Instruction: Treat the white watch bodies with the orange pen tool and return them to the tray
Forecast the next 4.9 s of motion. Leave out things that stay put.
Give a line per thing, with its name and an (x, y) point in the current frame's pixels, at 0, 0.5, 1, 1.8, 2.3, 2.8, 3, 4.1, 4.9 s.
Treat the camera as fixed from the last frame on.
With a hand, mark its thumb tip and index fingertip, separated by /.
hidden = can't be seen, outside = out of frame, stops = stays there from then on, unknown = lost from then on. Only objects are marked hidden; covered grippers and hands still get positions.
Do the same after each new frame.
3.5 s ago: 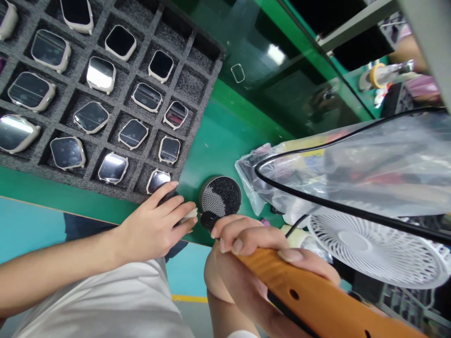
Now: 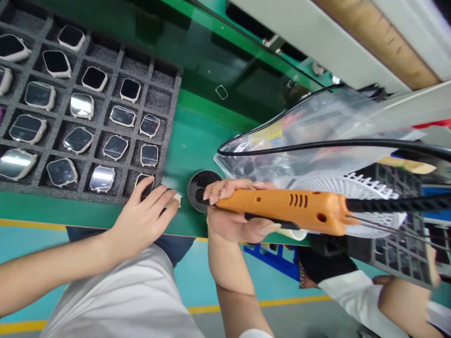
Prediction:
orange electric screwdriver: (280, 207) (277, 211) (280, 233) (259, 231) (243, 233) (250, 228) (283, 219) (290, 238) (258, 239)
white watch body: (175, 199) (175, 205) (176, 207) (178, 206) (177, 207) (176, 206) (176, 207) (178, 210) (178, 210)
left hand: (170, 211)/(177, 203) (170, 217)/(184, 209) (173, 217)/(183, 209) (173, 219)/(182, 208) (173, 217)/(182, 208) (174, 217)/(181, 208) (175, 223)/(185, 208) (179, 223)/(184, 212) (178, 223)/(184, 212)
right hand: (280, 227)/(258, 187) (274, 228)/(252, 188) (326, 284)/(253, 207) (291, 272)/(233, 205) (278, 270)/(223, 206) (286, 278)/(228, 204) (300, 247)/(254, 195) (343, 290)/(259, 207) (292, 288)/(234, 211)

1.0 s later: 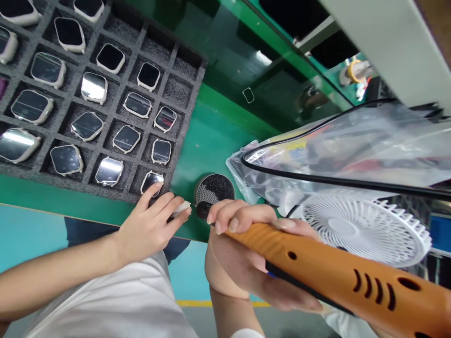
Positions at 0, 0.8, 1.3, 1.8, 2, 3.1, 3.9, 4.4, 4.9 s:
orange electric screwdriver: (321, 268) (292, 260) (272, 259) (282, 255) (323, 250) (331, 275) (288, 268) (272, 265) (316, 245)
left hand: (177, 219)/(189, 211) (177, 220)/(188, 210) (177, 219)/(188, 210) (179, 219)/(186, 210) (178, 225)/(191, 211) (183, 225)/(190, 215) (183, 225)/(189, 215) (180, 223)/(188, 215) (177, 224)/(189, 214)
right hand: outside/(289, 232) (331, 316)/(261, 223) (316, 312)/(250, 224) (325, 323)/(257, 223) (341, 286)/(289, 216) outside/(296, 232) (329, 333)/(262, 230) (301, 323)/(246, 226) (323, 276)/(285, 215)

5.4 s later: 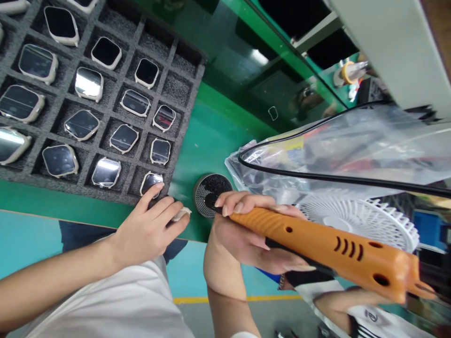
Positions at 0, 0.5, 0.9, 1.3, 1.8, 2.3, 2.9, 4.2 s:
orange electric screwdriver: (310, 241) (305, 277) (296, 273) (278, 269) (283, 265) (257, 249) (320, 272) hidden
right hand: (319, 275)/(288, 212) outside/(277, 237) outside/(269, 235) outside/(261, 235) outside/(262, 226) (263, 256)/(252, 233) (348, 307)/(280, 224) unknown

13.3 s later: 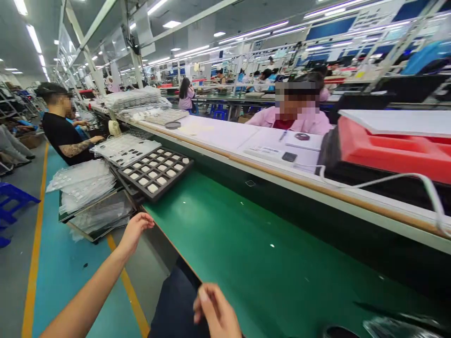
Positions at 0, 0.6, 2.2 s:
gray foam tray of white watch bodies: (155, 171) (154, 169) (217, 225)
left hand: (155, 218)/(156, 215) (169, 217)/(167, 212) (191, 264)/(182, 253)
right hand: (199, 286)/(194, 293) (168, 177)/(167, 179) outside/(294, 330)

